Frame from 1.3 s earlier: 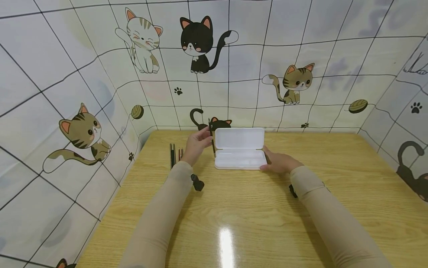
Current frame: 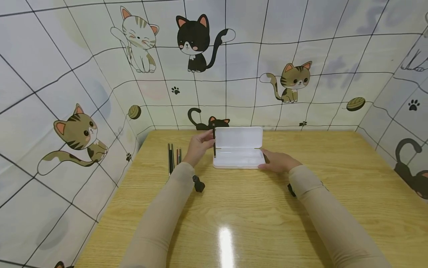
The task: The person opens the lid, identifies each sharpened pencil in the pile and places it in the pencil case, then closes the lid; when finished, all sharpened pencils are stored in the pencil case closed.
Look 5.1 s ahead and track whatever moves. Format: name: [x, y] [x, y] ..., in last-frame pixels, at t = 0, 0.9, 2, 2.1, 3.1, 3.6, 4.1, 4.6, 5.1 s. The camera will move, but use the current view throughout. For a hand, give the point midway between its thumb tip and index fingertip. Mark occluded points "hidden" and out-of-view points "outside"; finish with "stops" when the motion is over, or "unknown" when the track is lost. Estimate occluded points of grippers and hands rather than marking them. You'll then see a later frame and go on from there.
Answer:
black pencil: [215, 141] [226, 142] [239, 151] [239, 152] hidden hidden hidden hidden hidden
left hand: [218, 135] [229, 141] [238, 154] [239, 154] [213, 144] [197, 142] [190, 142] [189, 144] [190, 146]

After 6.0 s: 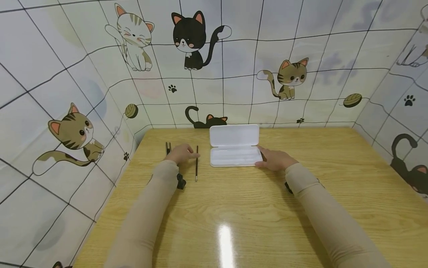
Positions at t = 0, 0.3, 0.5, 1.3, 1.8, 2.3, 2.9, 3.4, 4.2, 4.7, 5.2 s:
black pencil: [197, 163] [199, 163] [192, 160] [191, 158] [189, 158] [189, 158] [189, 160] [191, 155] [194, 141] [194, 135] [197, 131]
left hand: [199, 153] [201, 156] [197, 156] [195, 157] [196, 155] [194, 155] [195, 158] [198, 151] [198, 137] [198, 132] [201, 128]

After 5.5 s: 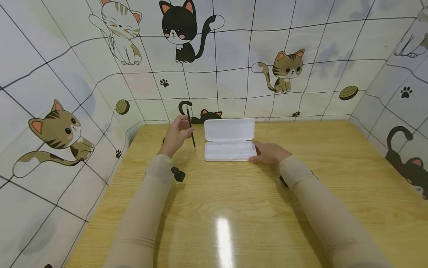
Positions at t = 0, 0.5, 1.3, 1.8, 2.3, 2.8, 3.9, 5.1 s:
black pencil: [191, 128] [195, 126] [202, 126] [205, 130] [205, 131] [211, 130] [231, 136] [229, 150]
left hand: [195, 123] [198, 122] [206, 122] [208, 125] [210, 127] [215, 127] [232, 138] [225, 139]

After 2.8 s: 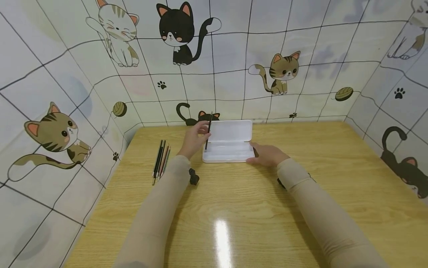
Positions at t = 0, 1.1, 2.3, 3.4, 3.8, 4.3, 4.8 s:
black pencil: [209, 132] [228, 137] [227, 151] stops
left hand: [213, 129] [229, 139] [223, 140] [183, 134] [174, 138] [175, 141] [177, 144]

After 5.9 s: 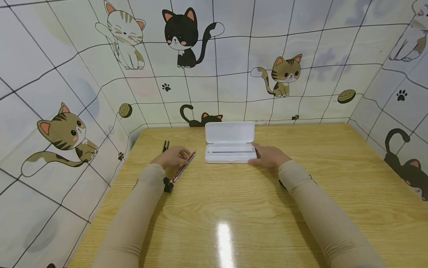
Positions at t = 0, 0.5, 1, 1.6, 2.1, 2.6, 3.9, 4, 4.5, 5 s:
red pencil: [184, 166] [182, 164] [181, 162] [178, 162] [178, 163] [178, 161] [181, 139] [181, 139] [181, 136] [183, 133]
left hand: [192, 158] [188, 159] [184, 161] [184, 160] [183, 158] [185, 156] [186, 135] [186, 134] [184, 132] [186, 129]

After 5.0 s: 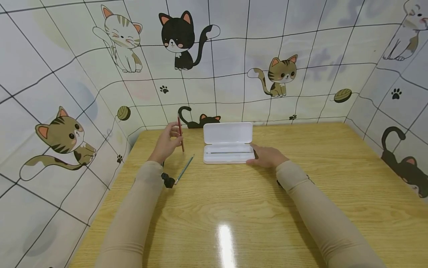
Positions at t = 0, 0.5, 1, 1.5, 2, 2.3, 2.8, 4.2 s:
red pencil: [181, 134] [188, 133] [192, 132] [195, 131] [199, 131] [202, 132] [205, 134] [212, 135]
left hand: [185, 130] [192, 130] [196, 130] [200, 130] [202, 130] [206, 129] [208, 131] [216, 134]

